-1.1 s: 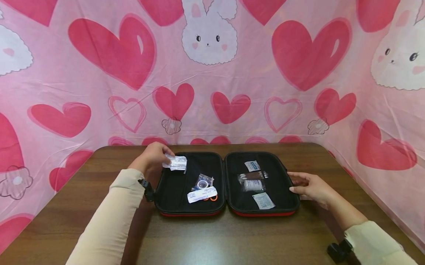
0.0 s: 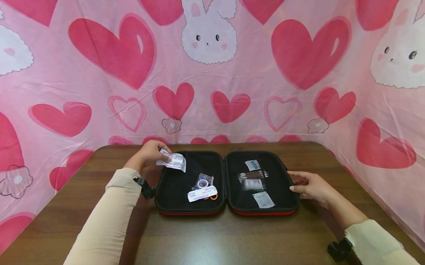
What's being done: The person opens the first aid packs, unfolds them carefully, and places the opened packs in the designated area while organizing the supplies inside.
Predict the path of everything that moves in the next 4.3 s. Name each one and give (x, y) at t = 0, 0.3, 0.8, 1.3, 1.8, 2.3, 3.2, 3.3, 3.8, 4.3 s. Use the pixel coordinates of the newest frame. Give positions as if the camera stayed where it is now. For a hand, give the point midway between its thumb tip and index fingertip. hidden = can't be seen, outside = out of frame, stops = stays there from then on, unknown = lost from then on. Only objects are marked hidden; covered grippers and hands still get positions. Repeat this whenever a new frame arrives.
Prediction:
left hand: (169, 159) (170, 161) (175, 161) (175, 164) (173, 158) (167, 151) (161, 156) stops

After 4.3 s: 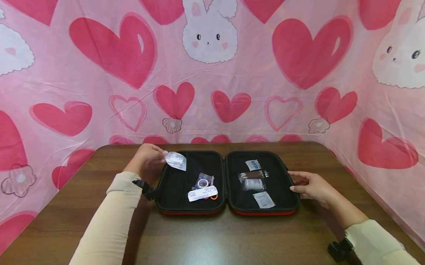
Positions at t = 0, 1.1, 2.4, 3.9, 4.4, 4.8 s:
white gauze packet: (175, 160) (176, 162) (178, 162) (190, 161) (187, 160) (191, 162)
left hand: (163, 157) (167, 162) (173, 161) (185, 160) (178, 161) (183, 162)

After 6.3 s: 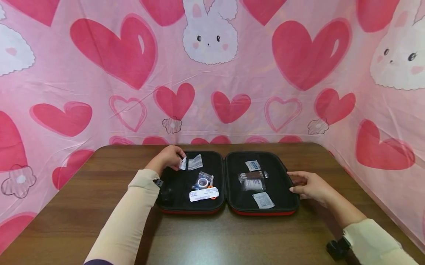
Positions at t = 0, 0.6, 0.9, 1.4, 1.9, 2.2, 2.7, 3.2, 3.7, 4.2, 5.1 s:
white gauze packet: (191, 163) (193, 162) (196, 162) (200, 163) stops
wrapped adhesive bandage strip: (204, 194) (204, 194) (204, 194) (204, 194) (204, 194) (204, 194) (204, 194) (204, 194) (204, 194) (205, 194) (195, 185)
left hand: (182, 163) (182, 163) (184, 162) (187, 161) (186, 159) (185, 158) (184, 156) (185, 162) (194, 177) (197, 196) (186, 189)

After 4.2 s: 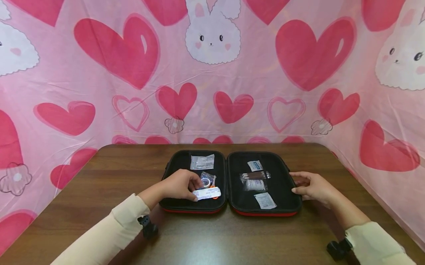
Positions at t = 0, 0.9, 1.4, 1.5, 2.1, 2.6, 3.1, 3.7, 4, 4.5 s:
wrapped adhesive bandage strip: (207, 194) (197, 184) (189, 186) (187, 184) (172, 176) (174, 174) (180, 175) (191, 177) stops
left hand: (199, 196) (188, 189) (180, 188) (178, 187) (163, 175) (166, 173) (173, 173) (183, 176) stops

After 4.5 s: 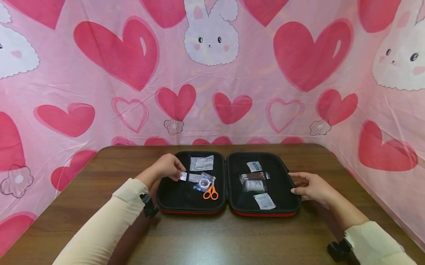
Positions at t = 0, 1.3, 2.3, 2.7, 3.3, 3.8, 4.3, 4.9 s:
wrapped adhesive bandage strip: (193, 177) (203, 178) stops
tape roll in clear wrapper: (205, 183) (205, 183) (205, 183) (204, 183) (202, 186) (199, 182) (196, 179) (184, 181)
left hand: (182, 176) (187, 175) (203, 172) (206, 179) (204, 184) (201, 177) (192, 173) (181, 174)

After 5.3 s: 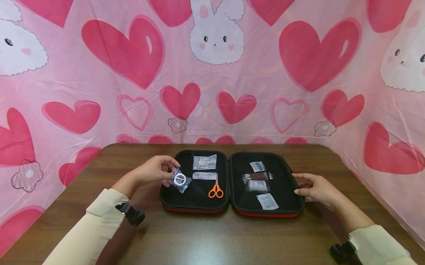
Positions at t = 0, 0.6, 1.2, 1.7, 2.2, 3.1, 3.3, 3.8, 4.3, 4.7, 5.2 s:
tape roll in clear wrapper: (180, 180) (176, 184) (186, 186) (196, 190) (197, 188) (203, 185) (205, 185) (205, 185) (205, 185) hidden hidden
left hand: (175, 174) (171, 178) (180, 182) (188, 188) (188, 186) (192, 183) (190, 182) (191, 177) (209, 187) (215, 195) (213, 194)

